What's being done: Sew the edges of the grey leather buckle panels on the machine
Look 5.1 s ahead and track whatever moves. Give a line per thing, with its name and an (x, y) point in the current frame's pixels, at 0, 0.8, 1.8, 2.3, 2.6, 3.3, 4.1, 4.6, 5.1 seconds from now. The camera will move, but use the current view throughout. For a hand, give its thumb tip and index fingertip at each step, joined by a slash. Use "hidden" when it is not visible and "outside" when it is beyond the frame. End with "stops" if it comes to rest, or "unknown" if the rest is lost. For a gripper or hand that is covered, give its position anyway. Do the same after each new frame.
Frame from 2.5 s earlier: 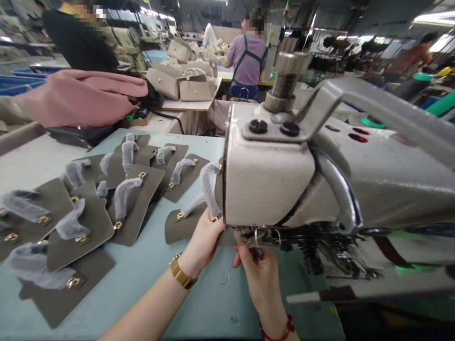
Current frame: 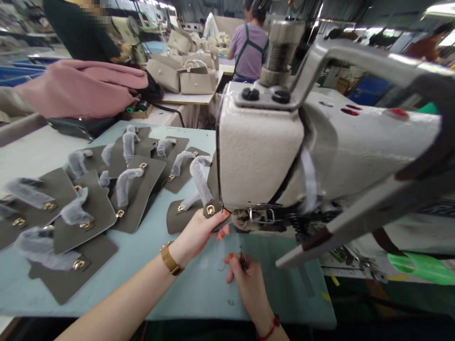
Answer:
grey leather panel with wrapped handle: (211, 189) (190, 221) (187, 244) (187, 244) (187, 244) (198, 233) (182, 243) (185, 226) (191, 232)
grey leather panel with wrapped handle: (188, 210) (188, 210) (207, 201) (111, 239) (95, 275) hidden hidden hidden hidden
small metal thread snips: (244, 262) (254, 262) (236, 250) (227, 243) (219, 231) (256, 256) hidden hidden (249, 258)
left hand: (230, 213)/(227, 228) (234, 229)/(240, 238) (209, 195)/(207, 190) (97, 229)/(105, 207) (107, 240)/(115, 226) (202, 284)/(205, 253) (219, 246)/(229, 220) unknown
right hand: (232, 252)/(226, 275) (240, 253)/(239, 271) (250, 267)/(243, 268) (225, 248)/(228, 241) (216, 232)/(219, 234) (248, 249)/(243, 242) (236, 241)/(238, 263) (236, 233)/(229, 252) (235, 247)/(233, 264)

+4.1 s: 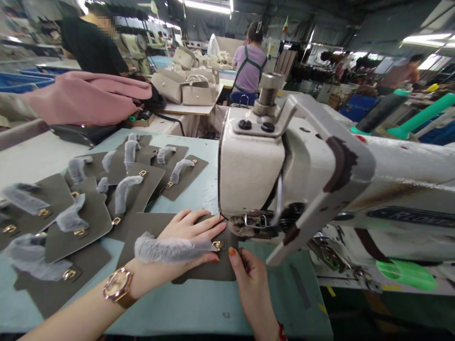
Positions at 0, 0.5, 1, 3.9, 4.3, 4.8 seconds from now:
grey leather panel with wrapped handle: (181, 248) (185, 232) (191, 237) (190, 222) (193, 229) (194, 232)
small metal thread snips: hidden hidden (245, 266) (247, 246) stops
right hand: (232, 249)/(234, 271) (233, 241)/(225, 260) (231, 254)/(229, 273) (235, 231)/(227, 249) (234, 231)/(231, 254) (237, 231)/(232, 251)

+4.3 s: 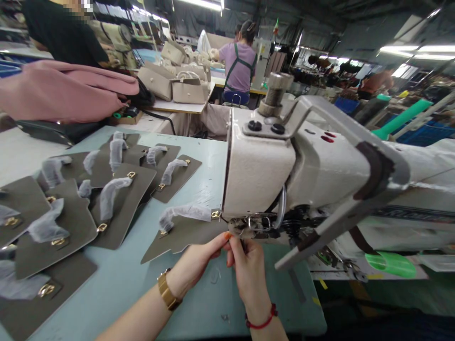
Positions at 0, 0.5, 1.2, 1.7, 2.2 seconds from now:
left hand: (224, 233)/(228, 247) (224, 236)/(221, 256) (222, 239)/(217, 255) (224, 236)/(222, 253) (227, 229)/(220, 245)
right hand: (232, 232)/(229, 255) (235, 232)/(230, 252) (235, 234)/(234, 259) (235, 242)/(232, 263) (228, 275)/(223, 292)

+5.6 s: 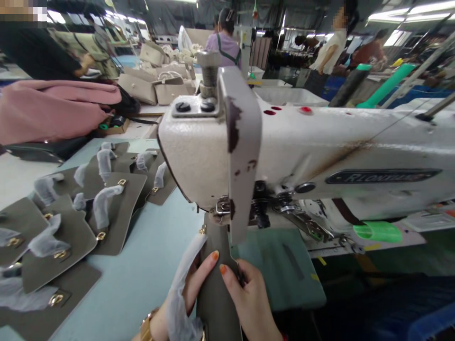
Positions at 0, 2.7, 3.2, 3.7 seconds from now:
grey leather panel with wrapped handle: (215, 279) (205, 247) (205, 244) (197, 236)
small metal thread snips: (242, 278) (239, 234) stops
right hand: (222, 265)/(225, 283) (224, 225)/(221, 227) (228, 224)/(232, 241) (226, 224)/(220, 248)

